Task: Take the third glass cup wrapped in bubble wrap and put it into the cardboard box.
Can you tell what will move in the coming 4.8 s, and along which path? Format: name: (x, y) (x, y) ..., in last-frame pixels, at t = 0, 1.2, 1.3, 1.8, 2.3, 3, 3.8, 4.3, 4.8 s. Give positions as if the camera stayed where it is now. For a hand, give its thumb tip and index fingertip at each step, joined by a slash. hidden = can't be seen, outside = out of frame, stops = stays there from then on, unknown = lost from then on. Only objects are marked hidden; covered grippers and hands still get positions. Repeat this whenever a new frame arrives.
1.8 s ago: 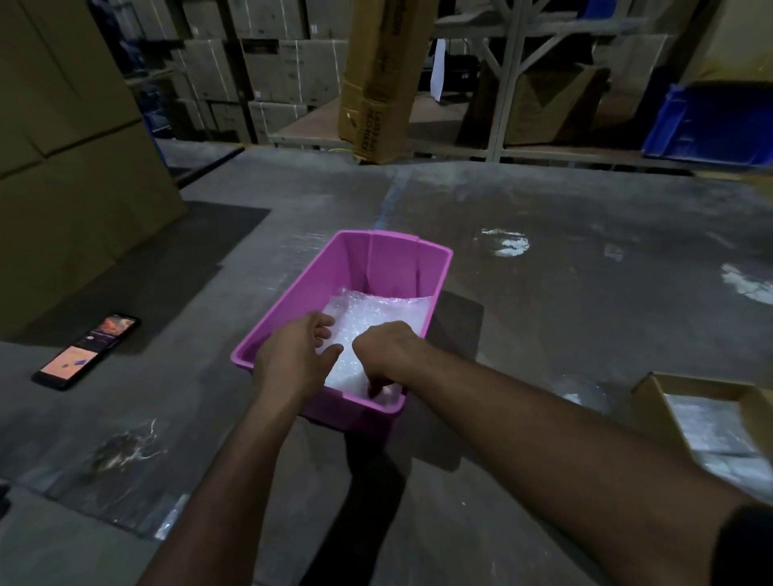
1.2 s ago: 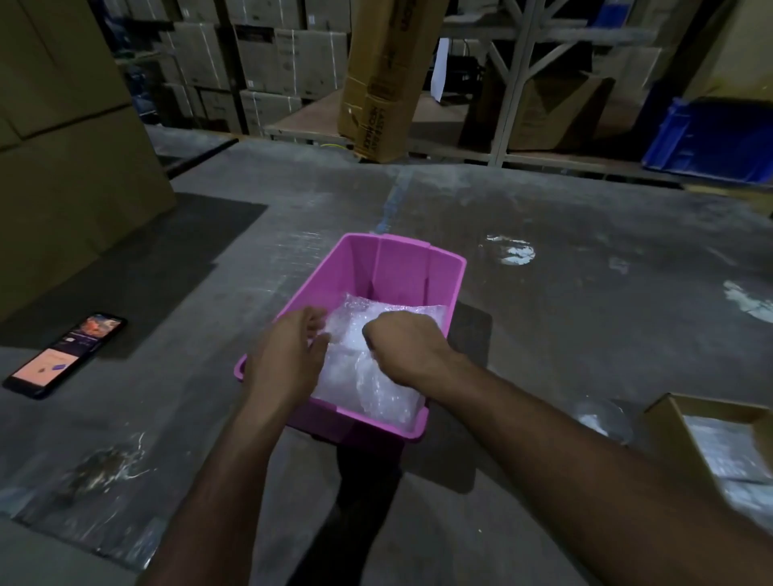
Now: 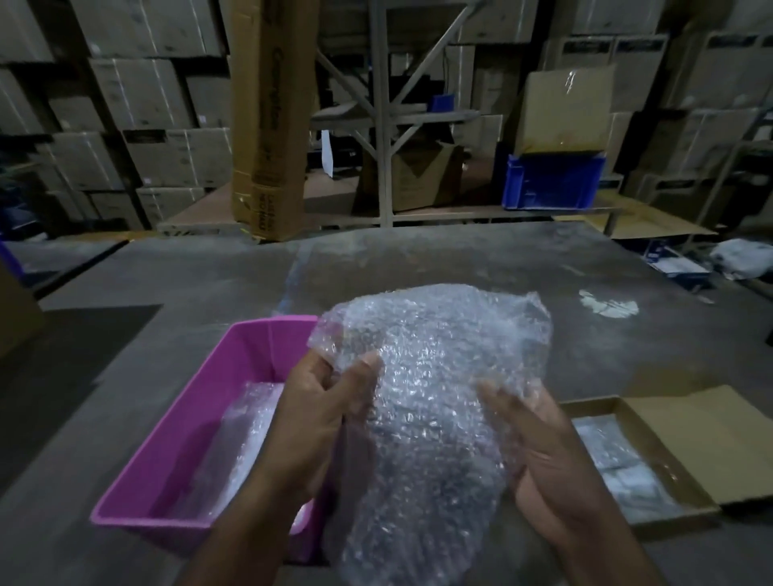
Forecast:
large bubble wrap sheet: (429, 417) (425, 516) (427, 517) (451, 507) (476, 495) (477, 489) (472, 478) (462, 471) (464, 452)
left hand: (376, 351)/(376, 343) (376, 419)/(370, 373) (372, 425)/(365, 378) (372, 405)/(372, 372) (421, 431)/(411, 384) (386, 392)/(419, 379) (409, 410)/(406, 374) (432, 432)/(411, 374) (393, 385)/(394, 349)
right hand: (491, 389)/(475, 361) (472, 494)/(457, 429) (467, 485)/(458, 423) (506, 438)/(503, 414) (523, 414)/(513, 377) (527, 406)/(518, 376) (519, 403)/(515, 359) (517, 416)/(511, 398) (519, 407)/(515, 380)

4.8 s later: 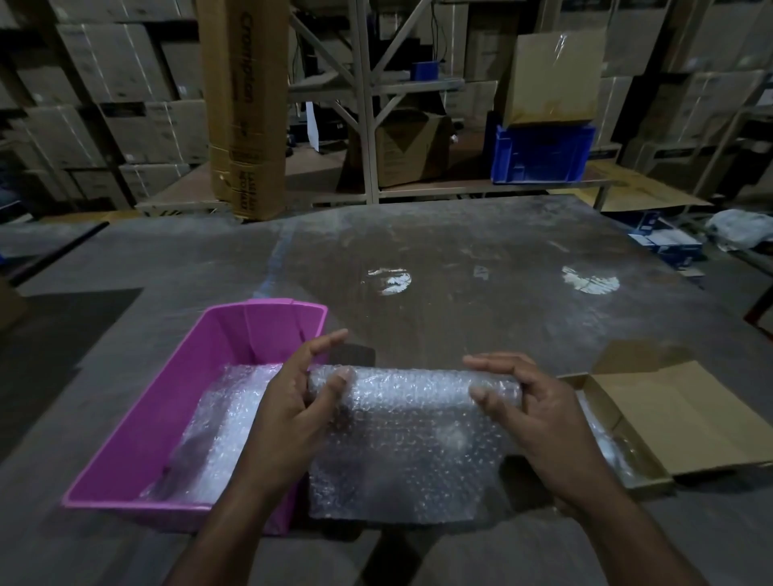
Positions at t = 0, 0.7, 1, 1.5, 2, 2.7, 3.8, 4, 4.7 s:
large bubble wrap sheet: (408, 437) (400, 420) (399, 415) (390, 425) (402, 416) (403, 406) (410, 388) (409, 399) (409, 391)
left hand: (347, 372)/(349, 336) (359, 389)/(358, 365) (366, 394)/(345, 338) (366, 399)/(355, 394) (377, 402)/(336, 321) (358, 380)/(345, 336) (377, 415)/(362, 377) (363, 391)/(357, 372) (372, 395)/(362, 374)
right hand: (470, 391)/(468, 365) (481, 380)/(477, 348) (450, 421)/(451, 370) (472, 383)/(470, 351) (459, 402)/(451, 373) (455, 413)/(456, 363) (465, 384)/(463, 384) (462, 402)/(468, 348) (464, 387)/(458, 387)

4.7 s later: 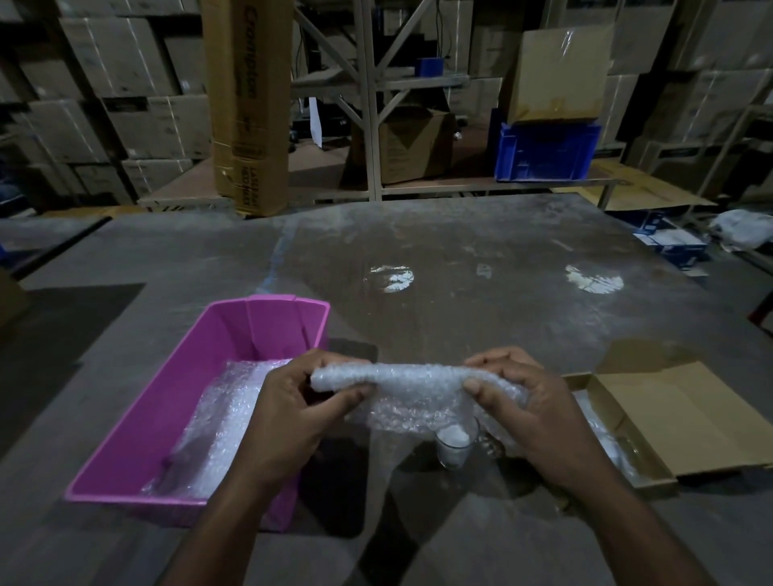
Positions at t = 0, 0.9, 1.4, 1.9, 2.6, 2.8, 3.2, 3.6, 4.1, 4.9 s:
large bubble wrap sheet: (413, 389) (413, 377) (401, 399) (391, 399) (449, 435) (442, 437) (434, 421) (474, 388) (457, 421) (452, 438)
left hand: (376, 392)/(366, 372) (381, 397)/(368, 356) (392, 395)/(384, 372) (365, 373)/(362, 350) (442, 456)/(453, 456) (440, 448)/(452, 429) (436, 434)/(423, 401) (435, 419)/(437, 395) (464, 458)/(444, 392) (442, 419)/(453, 412)
right hand: (468, 385)/(462, 386) (463, 394)/(458, 401) (450, 408)/(429, 391) (432, 480)/(397, 419) (443, 397)/(449, 364) (447, 392)/(435, 395) (428, 426)/(426, 404) (479, 388)/(474, 354) (463, 422)/(449, 395) (448, 425)/(450, 424)

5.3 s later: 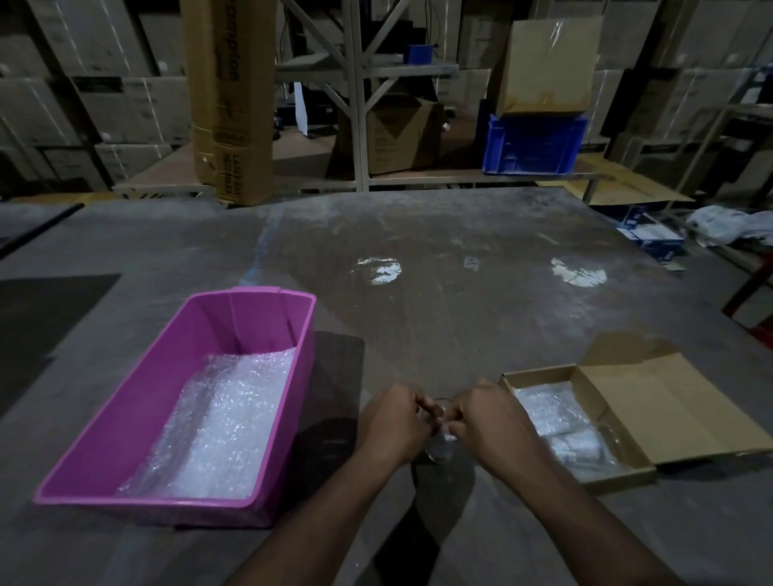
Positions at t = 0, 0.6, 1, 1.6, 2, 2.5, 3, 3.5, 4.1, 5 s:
large bubble wrap sheet: (443, 433) (444, 423) (440, 419) (438, 429) (435, 425) (440, 427) (529, 421) (594, 375) (560, 379) (555, 406)
clear glass cup: (442, 435) (444, 428) (440, 426) (441, 436) (440, 431) (445, 436) (532, 427) (609, 380) (577, 382) (559, 407)
left hand: (435, 416)/(436, 418) (440, 421)/(434, 424) (445, 419)/(420, 409) (438, 472)/(428, 405) (446, 460)/(437, 413) (457, 466)/(439, 427) (519, 446)/(510, 391) (604, 407)/(578, 349) (582, 404)/(547, 350) (547, 421)/(533, 377)
right hand: (446, 419)/(445, 421) (444, 427)/(463, 390) (443, 416)/(456, 387) (442, 449)/(426, 431) (442, 442)/(427, 431) (462, 456)/(438, 424) (528, 452)/(539, 373) (595, 405)/(592, 332) (580, 408)/(565, 366) (571, 416)/(546, 388)

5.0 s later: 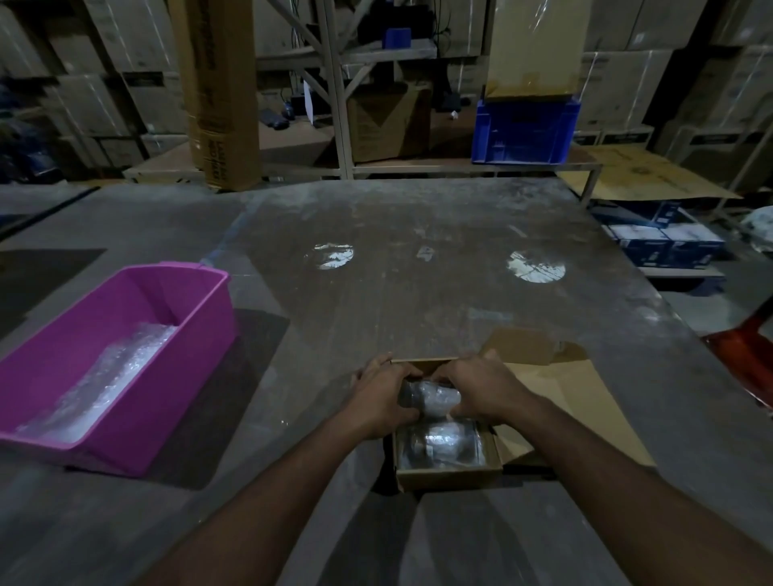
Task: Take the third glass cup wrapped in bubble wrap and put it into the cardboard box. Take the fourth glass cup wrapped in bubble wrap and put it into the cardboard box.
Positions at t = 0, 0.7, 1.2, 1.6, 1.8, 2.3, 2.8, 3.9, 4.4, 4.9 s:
large bubble wrap sheet: (437, 398) (437, 398) (439, 397) (428, 400) (418, 401) stops
clear glass cup: (432, 398) (432, 398) (435, 397) (426, 400) (417, 401) stops
small bubble wrap sheet: hidden hidden hidden hidden hidden (102, 363) (125, 362) (111, 357) (219, 381) (263, 372)
left hand: (418, 410)/(419, 367) (417, 403)/(419, 368) (423, 396)/(418, 358) (389, 370)/(390, 358) (351, 367)/(353, 362) (90, 360)/(94, 351) (72, 397)/(73, 370) (62, 347)/(81, 314) (197, 366)/(207, 336) (213, 342)/(208, 341)
right hand: (446, 409)/(431, 379) (452, 400)/(439, 376) (453, 396)/(442, 369) (430, 392)/(417, 371) (389, 390)/(375, 372) (130, 368)/(118, 363) (119, 422)/(127, 403) (166, 317)/(154, 312) (251, 389)/(261, 378) (309, 396)/(324, 393)

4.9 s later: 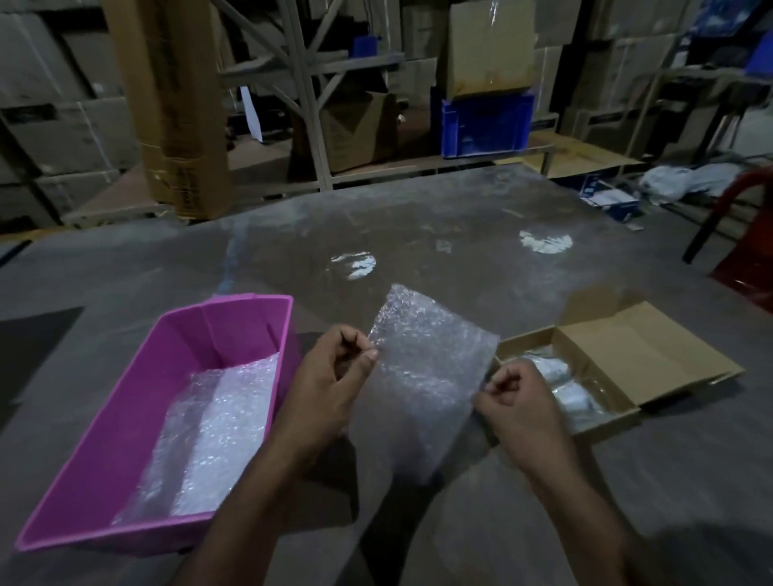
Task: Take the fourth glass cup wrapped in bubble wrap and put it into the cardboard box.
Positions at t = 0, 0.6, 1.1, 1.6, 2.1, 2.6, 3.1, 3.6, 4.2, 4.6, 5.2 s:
small bubble wrap sheet: (425, 375) (428, 386) (427, 366) (449, 384) (460, 396) (459, 391) (462, 401) (461, 382) stops
left hand: (376, 354)/(375, 354) (412, 383)/(387, 341) (367, 349)/(353, 334) (367, 350)/(392, 335) (405, 356)/(398, 351) (365, 353)/(392, 353) (409, 366)/(404, 350) (381, 348)/(401, 343) (419, 368)/(414, 361) (396, 354)/(395, 351) (419, 370)/(416, 363)
right hand: (468, 388)/(488, 381) (436, 333)/(443, 330) (482, 309)/(507, 301) (496, 323)/(491, 304) (504, 342)/(517, 338) (515, 333)/(504, 324) (507, 354)/(502, 343) (517, 338)/(504, 321) (513, 349)/(505, 347) (517, 347)/(502, 336) (508, 354)/(500, 350)

